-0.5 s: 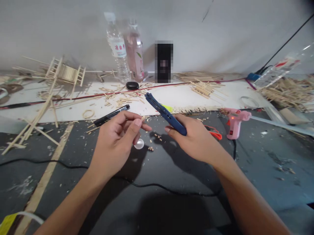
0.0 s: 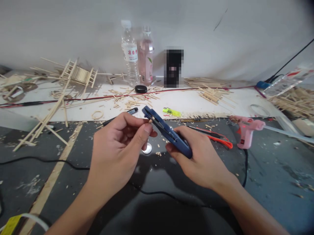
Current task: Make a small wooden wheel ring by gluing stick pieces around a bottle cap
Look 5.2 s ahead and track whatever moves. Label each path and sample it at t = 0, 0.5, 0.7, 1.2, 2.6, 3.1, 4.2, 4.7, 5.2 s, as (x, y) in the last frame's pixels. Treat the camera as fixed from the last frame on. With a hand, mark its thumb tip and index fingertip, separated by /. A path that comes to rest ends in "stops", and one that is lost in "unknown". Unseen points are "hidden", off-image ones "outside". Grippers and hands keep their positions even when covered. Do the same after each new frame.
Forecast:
dark blue cutting pliers: (168, 133) (165, 133) (164, 134) (163, 137) (183, 140) (188, 122) (168, 135) (190, 120) outside
thin wooden stick: (150, 121) (149, 121) (150, 121) (148, 122) hidden (156, 128) hidden (167, 114) hidden
left hand: (150, 123)/(146, 131) (148, 126)/(142, 134) (148, 125)/(142, 132) (147, 131)/(150, 116) (163, 142)/(167, 136) (159, 133)/(150, 129) unknown
right hand: (168, 148)/(170, 145) (169, 148)/(172, 146) (169, 148)/(172, 147) (172, 149)/(179, 151) (191, 147)/(195, 144) (185, 135)/(187, 133) (167, 149)/(176, 150) (187, 137)/(193, 143) (235, 108)/(228, 114)

